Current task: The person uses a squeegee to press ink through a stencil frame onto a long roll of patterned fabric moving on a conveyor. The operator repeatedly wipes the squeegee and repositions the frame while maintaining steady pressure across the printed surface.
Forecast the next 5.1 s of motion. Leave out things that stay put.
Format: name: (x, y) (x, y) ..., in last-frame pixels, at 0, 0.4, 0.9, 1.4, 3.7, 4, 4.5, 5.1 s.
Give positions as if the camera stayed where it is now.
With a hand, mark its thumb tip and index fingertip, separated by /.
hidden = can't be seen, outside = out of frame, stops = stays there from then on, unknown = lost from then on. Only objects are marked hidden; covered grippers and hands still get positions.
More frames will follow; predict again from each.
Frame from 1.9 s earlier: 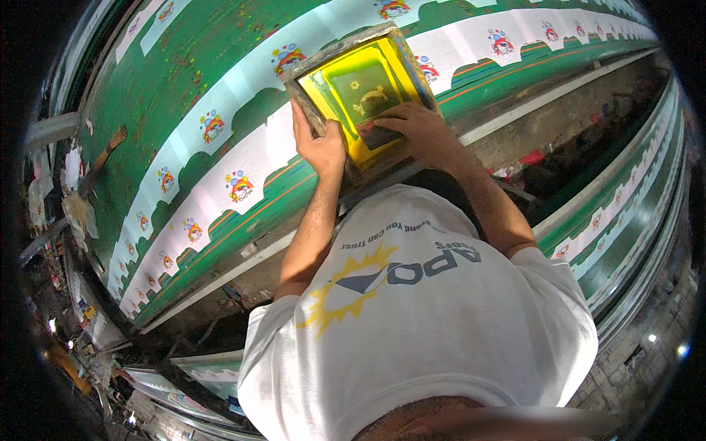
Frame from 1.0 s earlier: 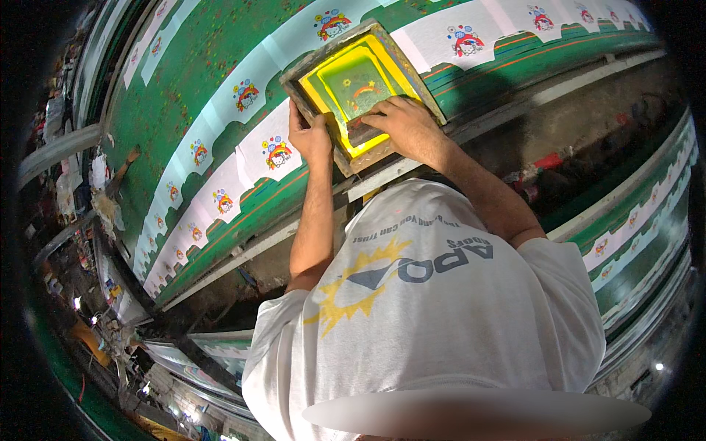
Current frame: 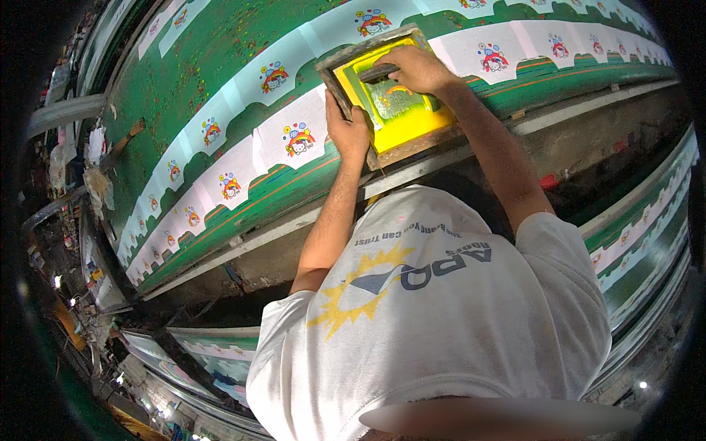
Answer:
wooden screen-printing frame with yellow mesh: (389, 95) (391, 96) (394, 93) (415, 81) (479, 66) (479, 63) (517, 54) (538, 51)
small wooden squeegee: (383, 72) (388, 73) (408, 120) (430, 113) (482, 58) (500, 89) (529, 82) (558, 74)
left hand: (355, 108)/(327, 90) (359, 108)/(329, 90) (363, 109)/(329, 91) (378, 105)/(346, 78) (450, 77)/(424, 53) (451, 76)/(423, 52) (487, 65)/(465, 35) (516, 55)/(495, 29)
right hand: (393, 77)/(379, 63) (399, 80)/(382, 67) (431, 133)/(404, 114) (447, 119)/(429, 107) (489, 60)/(476, 50) (515, 99)/(500, 81) (545, 93)/(529, 75) (567, 85)/(557, 68)

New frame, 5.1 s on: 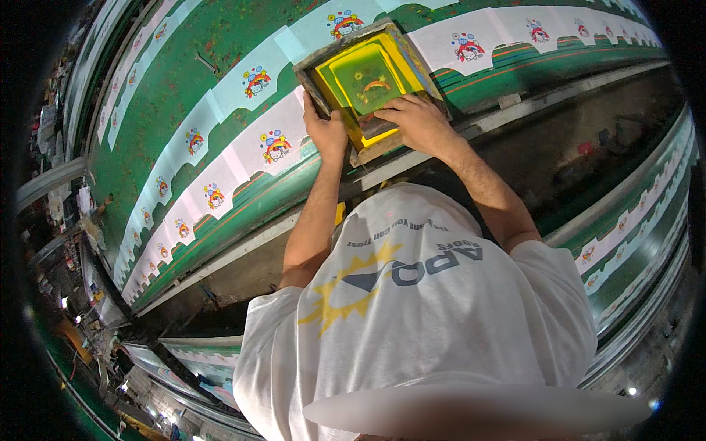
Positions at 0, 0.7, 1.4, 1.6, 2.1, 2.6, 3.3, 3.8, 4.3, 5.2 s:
wooden screen-printing frame with yellow mesh: (372, 90) (369, 91) (372, 92) (370, 92) (370, 90) (449, 54) (451, 57) (453, 55) (458, 55) (508, 38)
small wooden squeegee: (381, 121) (383, 127) (356, 58) (368, 77) (382, 118) (462, 84) (469, 81) (451, 44) (451, 36) (520, 64)
left hand: (335, 111)/(304, 91) (332, 114)/(303, 95) (341, 112)/(310, 93) (343, 111)/(311, 94) (340, 113)/(311, 92) (413, 76)/(388, 47) (416, 71)/(395, 44) (424, 71)/(402, 43) (430, 71)/(402, 45) (484, 52)/(462, 22)
right hand: (400, 129)/(380, 113) (400, 130)/(381, 120) (366, 64)/(353, 53) (381, 83)/(366, 71) (404, 127)/(383, 112) (482, 95)/(463, 77) (486, 90)/(469, 73) (465, 52)/(450, 39) (463, 44)/(449, 32) (537, 76)/(522, 57)

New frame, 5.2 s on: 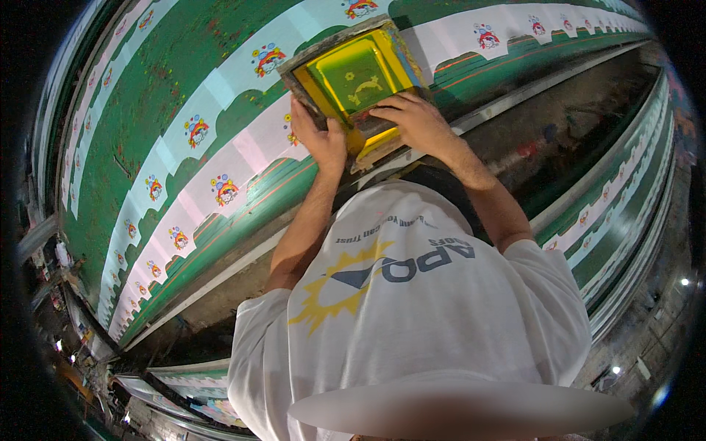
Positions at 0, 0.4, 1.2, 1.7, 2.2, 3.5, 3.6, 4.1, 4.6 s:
wooden screen-printing frame with yellow mesh: (357, 92) (392, 75) (388, 75) (392, 74) (394, 75) (467, 45) stops
small wooden squeegee: (375, 119) (403, 102) (397, 90) (372, 42) (409, 97) (485, 68) (486, 66) (484, 52) (456, 19)
left hand: (330, 118)/(294, 96) (355, 98)/(326, 75) (354, 99)/(328, 76) (363, 95)/(334, 70) (366, 95)/(333, 74) (441, 57)/(420, 32) (441, 58)/(419, 32) (437, 60)/(414, 35) (442, 58)/(421, 32)
right hand: (400, 127)/(375, 112) (424, 110)/(404, 94) (413, 95)/(396, 82) (383, 47)/(369, 37) (430, 103)/(406, 90) (499, 80)/(486, 61) (498, 79)/(486, 61) (493, 60)/(482, 46) (468, 26)/(456, 14)

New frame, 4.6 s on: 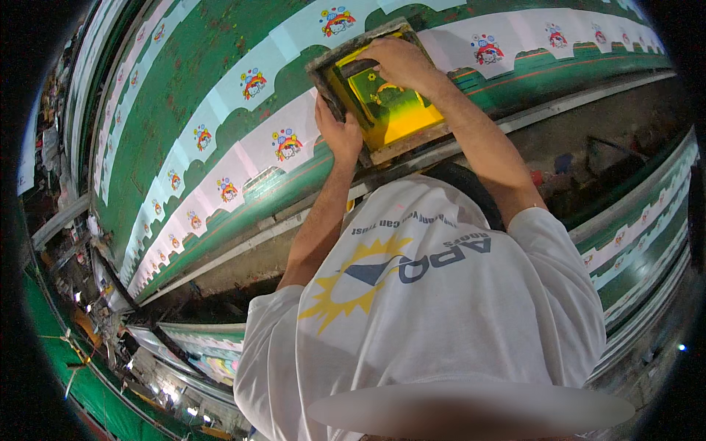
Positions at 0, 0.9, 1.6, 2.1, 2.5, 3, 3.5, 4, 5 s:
wooden screen-printing frame with yellow mesh: (379, 90) (384, 90) (478, 53) (467, 55) (465, 56) (470, 54) (473, 55) (478, 54) (532, 42)
small wooden squeegee: (362, 65) (397, 124) (490, 86) (487, 87) (491, 91) (467, 38) (474, 46) (491, 80) (555, 61)
left hand: (348, 114)/(321, 90) (352, 112)/(322, 90) (441, 70)/(412, 44) (436, 70)/(409, 46) (432, 71)/(403, 49) (440, 71)/(412, 43) (445, 69)/(415, 45) (444, 72)/(414, 45) (509, 49)/(487, 23)
right hand: (377, 71)/(363, 58) (419, 133)/(395, 114) (508, 99)/(492, 78) (503, 102)/(487, 79) (503, 101)/(490, 81) (478, 45)/(464, 30) (486, 52)/(472, 40) (510, 93)/(490, 73) (565, 77)/(556, 55)

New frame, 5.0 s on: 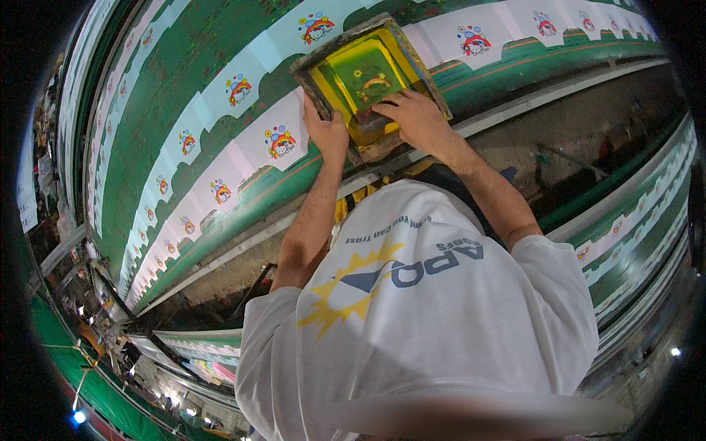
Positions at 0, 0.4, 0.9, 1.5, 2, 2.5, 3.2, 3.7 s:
small wooden squeegee: (377, 115) (376, 108) (345, 73) (374, 122) (369, 111) (360, 52) (384, 103) (390, 119)
right hand: (399, 127)/(377, 107) (399, 110)/(374, 97) (369, 77)/(342, 61) (391, 119)/(366, 109) (390, 109)/(364, 100) (386, 56)/(358, 44) (402, 115)/(384, 97) (404, 113)/(379, 106)

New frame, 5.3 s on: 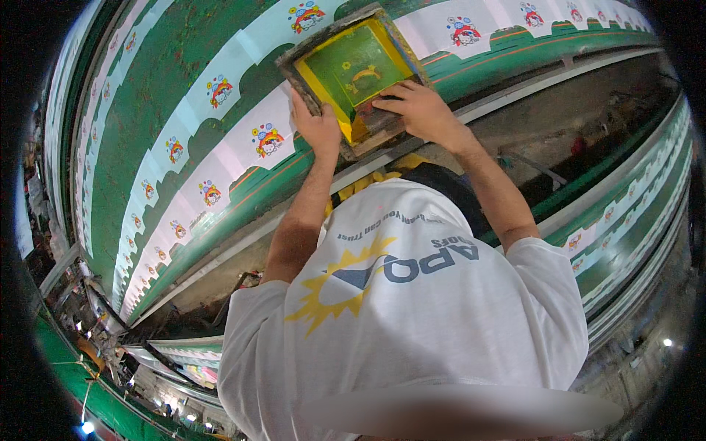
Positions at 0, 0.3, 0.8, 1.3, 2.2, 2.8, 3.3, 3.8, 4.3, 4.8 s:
wooden screen-printing frame with yellow mesh: (355, 80) (357, 78) (359, 79) (363, 80) (367, 72) (451, 38) (439, 41) (441, 40) (448, 40) (454, 38)
small wooden squeegee: (377, 111) (371, 104) (374, 115) (351, 51) (381, 107) (465, 66) (463, 67) (446, 33) (438, 8) (469, 59)
left hand: (325, 104)/(292, 88) (321, 102)/(290, 85) (326, 101)/(293, 86) (334, 99)/(300, 85) (337, 99)/(302, 83) (412, 54)/(382, 32) (408, 54)/(377, 33) (411, 55)/(381, 31) (417, 55)/(386, 34) (417, 57)/(386, 36)
right hand: (401, 117)/(377, 104) (391, 116)/(371, 97) (396, 118)/(373, 103) (364, 55)/(348, 43) (408, 111)/(381, 98) (484, 80)/(467, 60) (479, 77)/(464, 59) (459, 39)/(445, 25) (452, 13)/(437, 2) (489, 69)/(466, 51)

